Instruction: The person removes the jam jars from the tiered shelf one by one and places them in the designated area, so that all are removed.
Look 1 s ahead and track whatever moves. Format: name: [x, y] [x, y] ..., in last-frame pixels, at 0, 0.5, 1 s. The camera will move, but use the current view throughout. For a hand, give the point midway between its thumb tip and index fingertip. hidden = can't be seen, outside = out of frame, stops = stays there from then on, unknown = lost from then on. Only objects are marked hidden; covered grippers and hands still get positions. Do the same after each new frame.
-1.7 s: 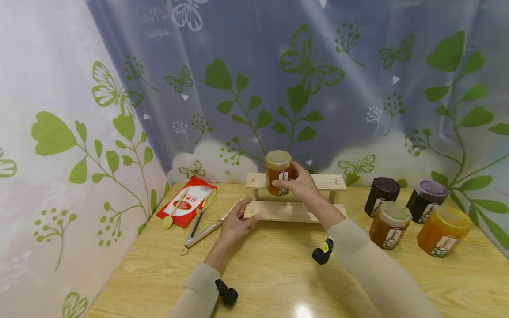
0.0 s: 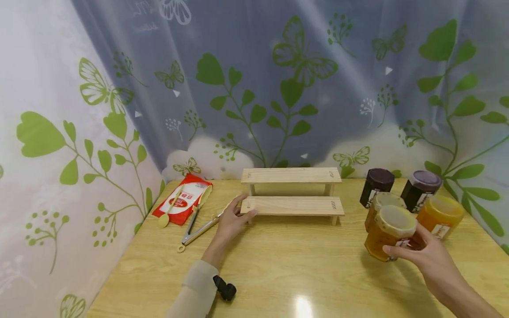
amber jam jar with pale yellow lid: [390, 233] [416, 248] [424, 250]
right hand: [381, 226] [409, 235] [416, 237]

